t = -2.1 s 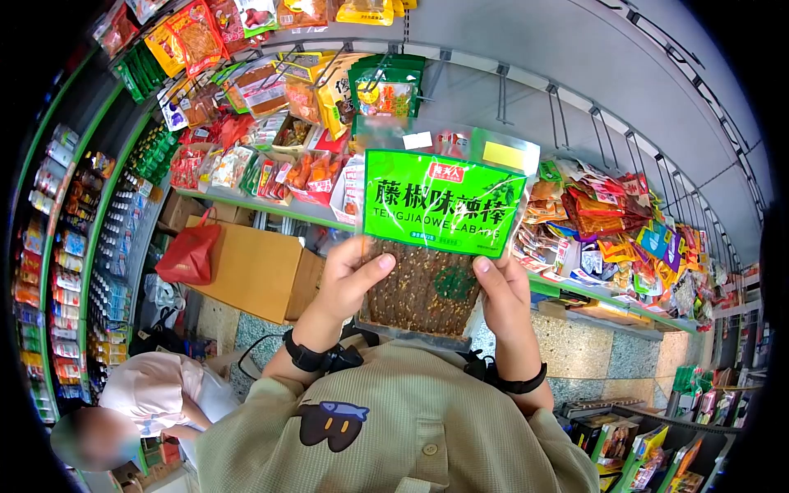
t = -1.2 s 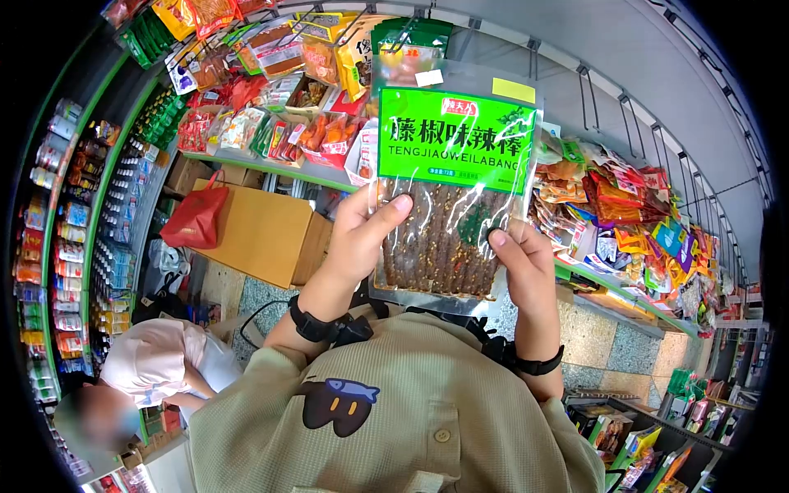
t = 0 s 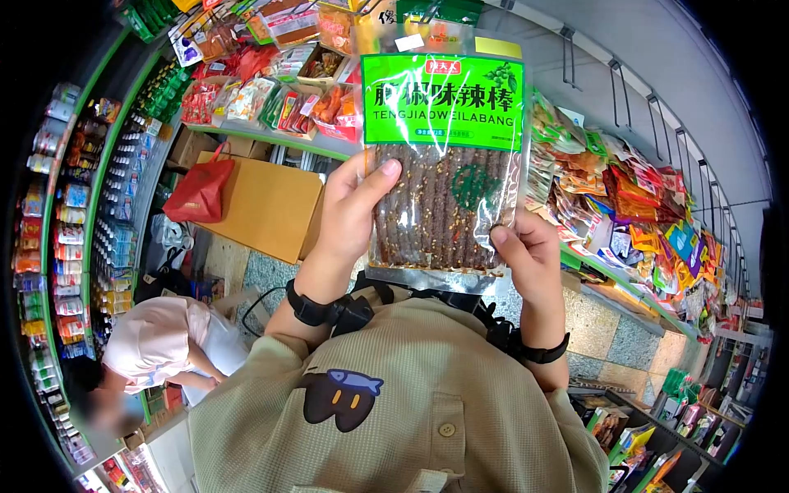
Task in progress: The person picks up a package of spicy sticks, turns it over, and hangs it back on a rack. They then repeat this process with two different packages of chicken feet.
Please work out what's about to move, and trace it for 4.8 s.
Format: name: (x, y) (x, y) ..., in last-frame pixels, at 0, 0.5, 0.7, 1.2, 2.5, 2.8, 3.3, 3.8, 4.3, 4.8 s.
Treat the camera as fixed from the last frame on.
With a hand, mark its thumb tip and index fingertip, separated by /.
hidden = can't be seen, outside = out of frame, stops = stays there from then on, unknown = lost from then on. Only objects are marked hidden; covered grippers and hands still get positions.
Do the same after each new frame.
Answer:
green-labelled spicy sticks package: (441, 154) (436, 148) (427, 139) (434, 143) (446, 140) (448, 138) (452, 158) (453, 167) (461, 180) (469, 181)
left hand: (392, 165)/(407, 155) (383, 159)/(398, 147) (378, 152)/(397, 140) (388, 155)/(404, 143) (412, 204)/(428, 198) (412, 197)/(425, 186) (409, 216)/(420, 206) (405, 218)/(417, 209) (409, 232)/(424, 214) (415, 236)/(430, 218)
right hand: (492, 232)/(500, 247) (486, 231)/(495, 242) (481, 250)/(490, 258) (482, 237)/(489, 249) (487, 238)/(487, 238) (485, 239)/(485, 240) (474, 240)/(482, 246) (472, 246)/(482, 252) (479, 243)/(487, 247) (486, 246)/(485, 234)

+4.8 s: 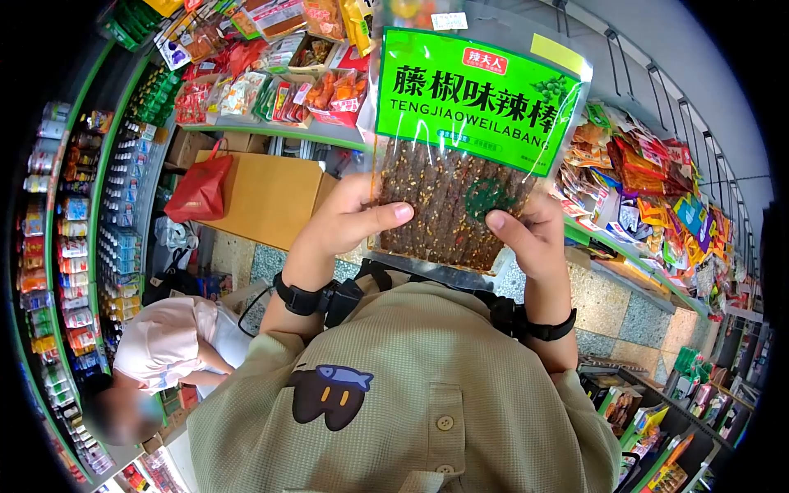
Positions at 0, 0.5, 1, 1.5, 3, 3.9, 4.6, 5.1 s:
green-labelled spicy sticks package: (464, 150) (473, 167) (475, 167) (472, 175) (471, 138) (482, 61) outside hidden
left hand: (410, 212)/(425, 193) (417, 217)/(430, 203) (416, 218)/(426, 205) (406, 223)/(409, 212) (415, 188)/(425, 184) (457, 143)/(461, 125) (470, 29)/(480, 17) outside
right hand: (487, 219)/(485, 207) (503, 213)/(499, 180) (502, 214)/(497, 187) (501, 222)/(499, 200) (490, 222)/(489, 199) (525, 175)/(528, 141) (573, 58)/(580, 34) unknown

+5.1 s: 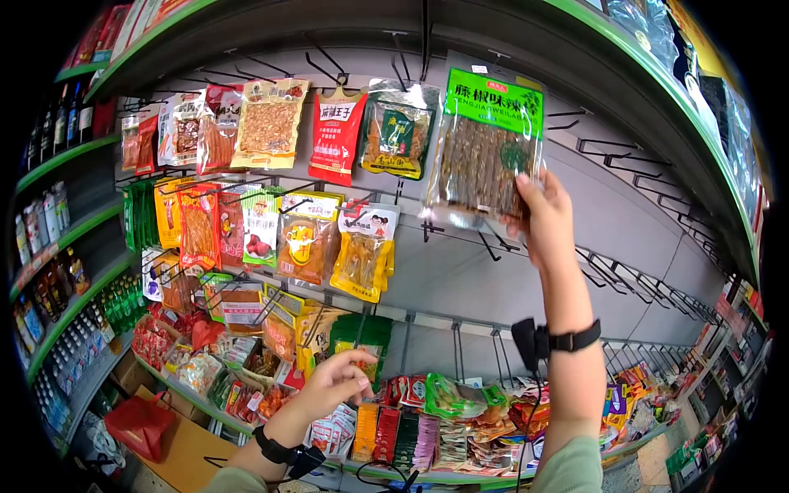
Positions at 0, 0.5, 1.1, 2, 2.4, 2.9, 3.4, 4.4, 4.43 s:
green-labelled spicy sticks package: (487, 144) (481, 131) (475, 131) (461, 155) hidden hidden hidden hidden hidden
left hand: (365, 380)/(373, 362) (351, 379)/(360, 365) (348, 375)/(357, 362) (332, 377)/(337, 357) (357, 401)/(364, 394) (364, 416)/(369, 410) (331, 421)/(334, 416) (361, 444)/(366, 441) (364, 444)/(368, 442)
right hand: (523, 178)/(519, 172) (514, 158)/(510, 158) (509, 153)/(503, 154) (507, 154)/(523, 138) (497, 382)/(494, 380) (477, 409)/(471, 410) (468, 393)/(464, 396) (481, 413)/(482, 417) (482, 416)/(483, 420)

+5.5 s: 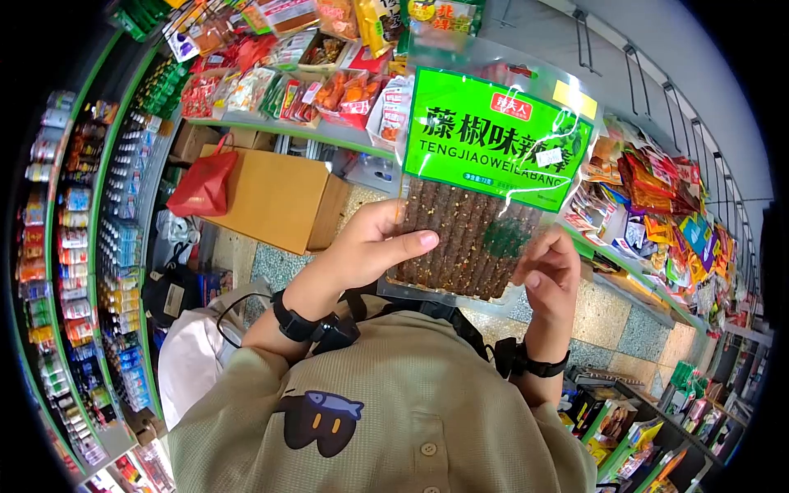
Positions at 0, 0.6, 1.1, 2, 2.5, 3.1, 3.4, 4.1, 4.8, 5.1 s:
green-labelled spicy sticks package: (481, 191) (469, 205) (513, 190) (523, 169) (489, 135) (469, 94) (473, 110) (536, 188) (580, 255) (588, 239)
left hand: (430, 239)/(439, 228) (423, 251)/(430, 242) (450, 240)/(455, 230) (459, 226)/(463, 222) (446, 203)/(452, 200) (441, 172)/(447, 171) (445, 181)/(451, 178) (501, 248)/(499, 188) (491, 251)/(502, 211) (486, 247)/(498, 204)
right hand: (523, 277)/(542, 262) (490, 273)/(498, 251) (513, 258)/(519, 238) (518, 244)/(522, 229) (501, 218)/(502, 198) (498, 190)/(499, 164) (500, 201)/(503, 173) (504, 242)/(516, 199) (588, 257)/(595, 222) (551, 256)/(557, 220)

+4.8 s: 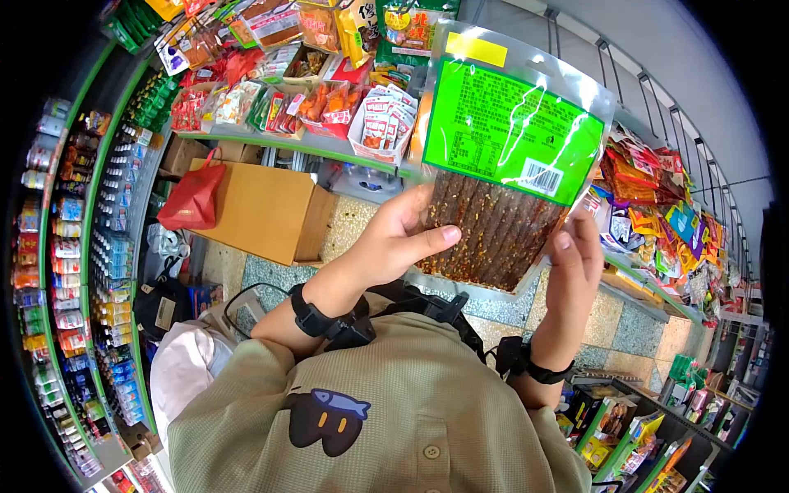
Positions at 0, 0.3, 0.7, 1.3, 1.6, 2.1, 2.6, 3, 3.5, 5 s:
green-labelled spicy sticks package: (502, 176) (498, 172) (494, 163) (535, 155) (545, 116) (502, 116) (531, 155) (538, 147) (527, 98) hidden
left hand: (457, 231)/(467, 194) (452, 227)/(462, 187) (449, 221)/(458, 178) (476, 200)/(469, 140) (507, 205)/(495, 126) (464, 165)/(467, 129) (483, 198)/(497, 142) (484, 190)/(489, 139) (475, 149)/(480, 104) unknown
right hand: (559, 233)/(564, 200) (520, 235)/(523, 199) (518, 225)/(516, 202) (554, 214)/(554, 194) (535, 182)/(544, 154) (580, 201)/(603, 168) (587, 226)/(594, 196) (563, 230)/(585, 189) (548, 203)/(567, 152) unknown

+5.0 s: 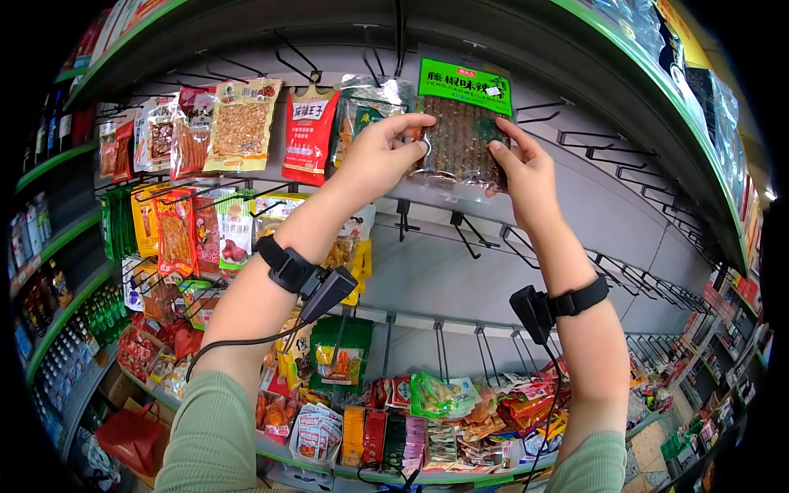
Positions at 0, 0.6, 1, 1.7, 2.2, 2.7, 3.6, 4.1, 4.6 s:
green-labelled spicy sticks package: (461, 123) (442, 130) (421, 140) (359, 182) hidden hidden hidden hidden hidden
green and white chicken feet package: (443, 397) (443, 397) (443, 397) (443, 397) (443, 397) (443, 397) (445, 391) (460, 423) (407, 458)
left hand: (428, 148)/(437, 124) (419, 148)/(415, 130) (392, 182)/(387, 158) (161, 370)/(191, 351) (187, 392)/(219, 372) (283, 405)/(311, 383) (398, 425)/(399, 430) (386, 431)/(387, 432) (372, 469)/(365, 462)
right hand: (495, 145)/(495, 127) (476, 147)/(475, 137) (454, 147)/(456, 138) (561, 305)/(556, 280) (536, 423)/(513, 385) (564, 400)/(547, 383) (449, 394)/(449, 400) (479, 429)/(476, 426) (444, 472)/(432, 466)

